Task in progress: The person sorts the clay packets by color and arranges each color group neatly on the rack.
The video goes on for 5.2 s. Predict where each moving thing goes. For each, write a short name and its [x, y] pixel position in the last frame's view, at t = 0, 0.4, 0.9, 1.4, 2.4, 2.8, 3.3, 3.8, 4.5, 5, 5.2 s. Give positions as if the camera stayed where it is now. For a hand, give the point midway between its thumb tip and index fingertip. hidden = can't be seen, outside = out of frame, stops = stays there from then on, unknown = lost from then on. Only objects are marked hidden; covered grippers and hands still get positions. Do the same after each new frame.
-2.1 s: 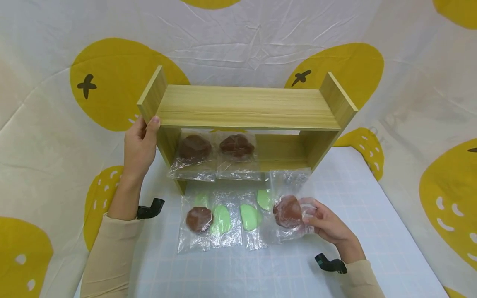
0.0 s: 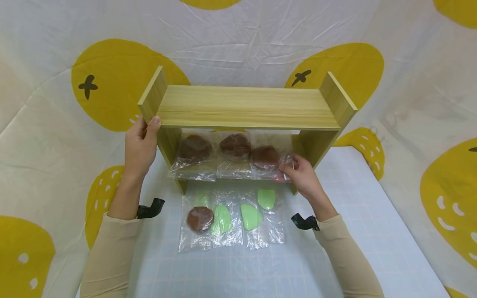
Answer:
right hand: [282, 159] [283, 157] [287, 161] [297, 168] [264, 198] [242, 207] [227, 214] [221, 220] [218, 221] [217, 226] [214, 227]

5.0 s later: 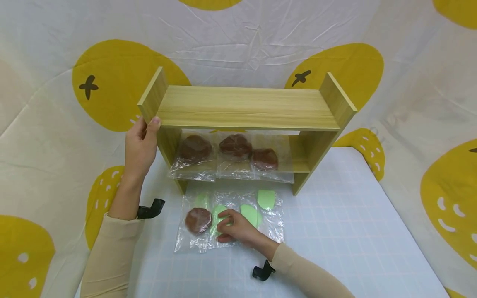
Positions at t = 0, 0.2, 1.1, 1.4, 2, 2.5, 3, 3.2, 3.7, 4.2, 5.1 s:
brown clay packet: [198, 220] [198, 221] [204, 224] [204, 225] [204, 224] [209, 221] [209, 221] [210, 221] [218, 221] [226, 221] [240, 203]
right hand: [216, 226] [214, 227] [221, 217] [218, 221] [218, 221] [220, 217] [220, 230] [221, 229] [231, 227] [240, 225] [257, 208]

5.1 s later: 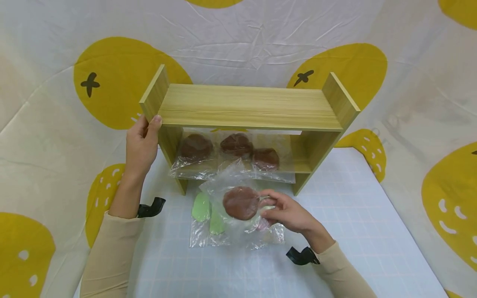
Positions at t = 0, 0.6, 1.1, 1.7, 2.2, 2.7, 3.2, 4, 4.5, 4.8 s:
brown clay packet: [241, 203] [281, 171] [292, 164] [291, 166] [291, 167] [290, 159] [290, 154] stops
right hand: [258, 208] [295, 180] [304, 174] [302, 179] [299, 197] [302, 183] [300, 177] [299, 183] [298, 189] [295, 193]

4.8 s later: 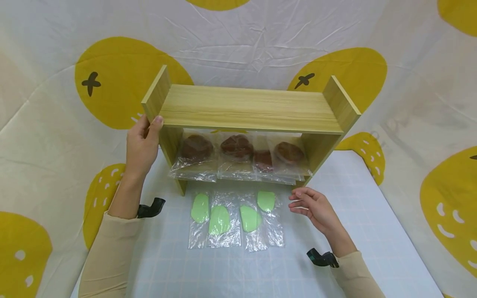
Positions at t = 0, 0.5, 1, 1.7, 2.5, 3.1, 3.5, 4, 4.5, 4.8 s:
right hand: [295, 195] [292, 198] [291, 204] [285, 207] [282, 209] [283, 202] [280, 208] stops

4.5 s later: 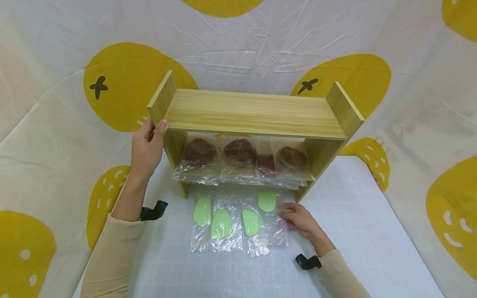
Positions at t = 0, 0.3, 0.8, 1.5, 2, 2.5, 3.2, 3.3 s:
green clay packet: [271, 213] [271, 212] [267, 212] [243, 219] [239, 224] [243, 190] [239, 118] [235, 103]
right hand: [280, 212] [279, 211] [274, 209] [251, 212] [247, 216] [257, 189] [252, 106] [248, 94]

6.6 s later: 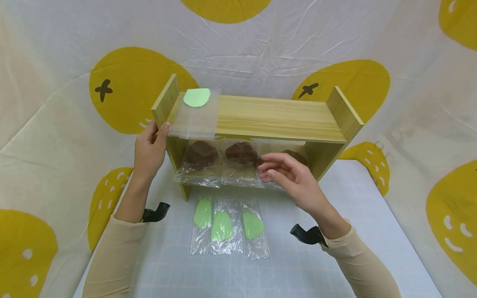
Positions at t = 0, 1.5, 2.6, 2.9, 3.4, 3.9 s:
right hand: [264, 168] [260, 215] [259, 217] [258, 218] [258, 216] [258, 213]

